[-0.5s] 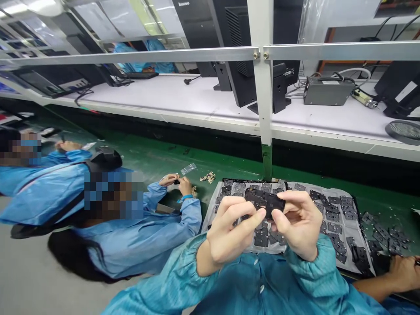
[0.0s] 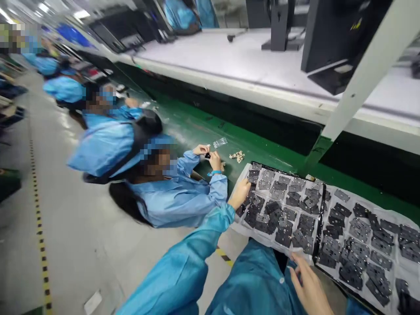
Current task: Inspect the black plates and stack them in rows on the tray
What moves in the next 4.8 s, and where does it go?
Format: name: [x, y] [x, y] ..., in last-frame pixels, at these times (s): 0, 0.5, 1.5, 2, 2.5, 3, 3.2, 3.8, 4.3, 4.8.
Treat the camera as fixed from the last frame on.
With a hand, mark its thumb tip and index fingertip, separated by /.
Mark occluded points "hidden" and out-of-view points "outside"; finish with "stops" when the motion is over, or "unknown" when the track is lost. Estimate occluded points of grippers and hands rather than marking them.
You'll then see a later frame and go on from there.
black plate: [253, 178] [246, 185] [246, 185] [246, 185] hidden hidden hidden hidden hidden hidden
black plate: hidden hidden hidden [241, 204] [249, 196] [308, 224] [316, 230] [324, 232] [341, 240] [340, 241]
black plate: hidden hidden hidden hidden hidden hidden hidden hidden [308, 224] [302, 218]
left hand: [249, 186]/[250, 191] [242, 186]/[241, 184] [237, 206]/[239, 202] [238, 204]/[239, 200] [250, 197]/[252, 195] [315, 229]/[314, 216] [324, 242]/[318, 223] [316, 246]/[315, 230] [299, 216]/[304, 211] [297, 214]/[305, 212]
right hand: [291, 270]/[289, 255] [276, 255]/[274, 251] [284, 250]/[281, 245] [293, 251]/[289, 247] [291, 235]/[287, 230] [321, 228]/[318, 220] [331, 231]/[327, 226] [347, 230]/[341, 226] [361, 236]/[353, 235] [355, 237]/[350, 237]

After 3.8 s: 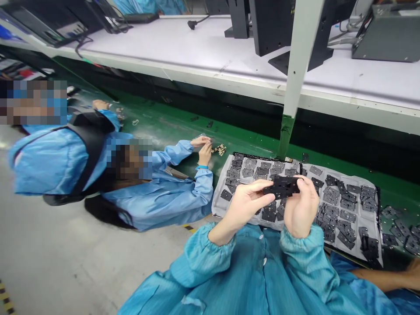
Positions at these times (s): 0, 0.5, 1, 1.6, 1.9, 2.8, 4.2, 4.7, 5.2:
black plate: [283, 186] [298, 191] [298, 192] [275, 185] [259, 187] [235, 164] hidden hidden hidden
black plate: hidden [271, 184] [266, 181] [267, 182] [253, 184] [201, 187] hidden [226, 194] [223, 190]
left hand: [276, 196]/[277, 187] [263, 179]/[268, 175] [262, 178]/[268, 175] [267, 179]/[273, 179] [252, 180]/[258, 182] [203, 186]/[206, 185] [213, 216]/[214, 213] [231, 197]/[224, 192] [227, 188]/[224, 185]
right hand: [299, 181]/[295, 180] [311, 184]/[306, 185] [308, 186]/[305, 187] [285, 182]/[282, 182] [267, 187]/[267, 187] [236, 156]/[236, 160] unknown

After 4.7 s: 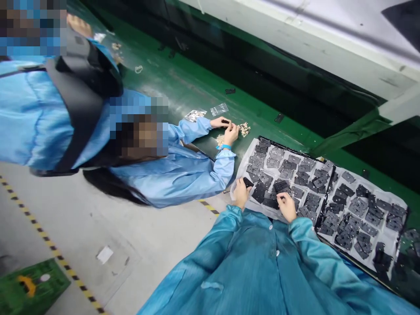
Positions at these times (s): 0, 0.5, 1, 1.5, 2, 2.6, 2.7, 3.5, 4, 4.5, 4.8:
black plate: [247, 183] [251, 183] [289, 197] [297, 197] [279, 188] [299, 240] [297, 236] [235, 226] [246, 185] stops
black plate: hidden [274, 194] [296, 202] [305, 200] [311, 198] [324, 212] [321, 208] [243, 190] hidden hidden hidden
black plate: hidden hidden hidden hidden hidden hidden hidden hidden [273, 197] [276, 194] [284, 207]
left hand: [251, 187]/[245, 180] [257, 183]/[251, 178] [300, 203]/[288, 192] [298, 198]/[297, 191] [272, 190]/[272, 179] [321, 213]/[317, 210] [317, 210]/[312, 215] [238, 211]/[237, 214] [244, 181]/[247, 180] [252, 202]/[255, 198] [283, 202]/[283, 199]
right hand: [278, 197]/[278, 198] [275, 192]/[273, 190] [304, 197]/[297, 194] [309, 198]/[302, 189] [326, 201]/[316, 192] [342, 210]/[332, 202] [334, 209]/[327, 203] [250, 186]/[248, 186] [272, 201]/[273, 192] [274, 195]/[274, 195] [289, 203]/[285, 200]

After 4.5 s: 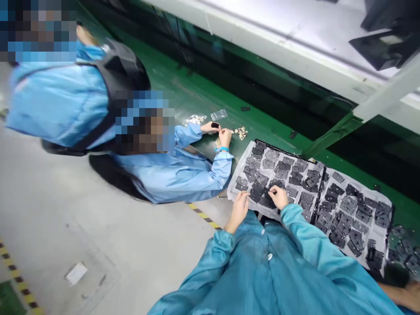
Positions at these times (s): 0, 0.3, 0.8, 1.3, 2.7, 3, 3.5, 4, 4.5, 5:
black plate: [271, 192] [279, 200] [285, 206] [259, 192] hidden hidden hidden hidden hidden hidden
black plate: hidden hidden hidden hidden [272, 194] [283, 192] [271, 195] [267, 195] [286, 197] [314, 210]
left hand: [248, 198]/[252, 195] [278, 195]/[278, 194] [279, 199]/[282, 197] [257, 207]/[259, 199] [271, 194]/[268, 194] [288, 193]/[283, 185] [273, 189]/[273, 191] [265, 193]/[265, 194] [287, 196]/[285, 191] [315, 206]/[313, 203]
right hand: [270, 193]/[269, 193] [283, 196]/[280, 194] [295, 203]/[290, 198] [288, 215]/[287, 215] [277, 194]/[274, 193] [291, 190]/[286, 189] [280, 198]/[275, 200] [283, 203]/[286, 202] [303, 199]/[301, 199] [325, 212]/[321, 208]

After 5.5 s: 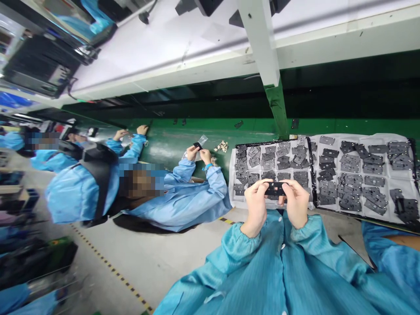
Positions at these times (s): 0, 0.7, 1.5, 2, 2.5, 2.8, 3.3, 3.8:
black plate: [275, 188] [299, 187] hidden hidden hidden hidden hidden hidden
black plate: hidden hidden [284, 196] [284, 196] [293, 197] [285, 196] [286, 195] [298, 193]
left hand: [267, 185]/[271, 182] [256, 226]/[257, 225] unknown
right hand: [284, 185]/[280, 185] [305, 183]/[305, 184] [290, 201]/[290, 198] [294, 194]/[294, 190] [299, 198]/[298, 190] [293, 192]/[287, 191] [287, 199]/[286, 195] [305, 197]/[302, 195]

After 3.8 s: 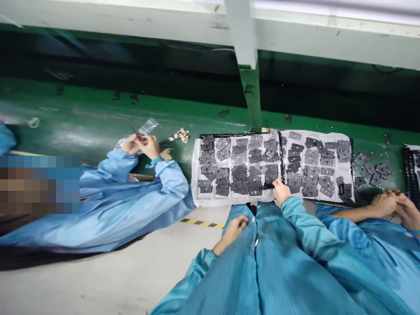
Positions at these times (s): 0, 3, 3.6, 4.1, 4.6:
black plate: hidden [269, 178] [302, 185] [287, 173] [277, 185]
right hand: [276, 189]/[273, 186] [272, 175]/[275, 178] [310, 187]/[316, 171] [295, 174]/[298, 166] [280, 176]/[282, 178]

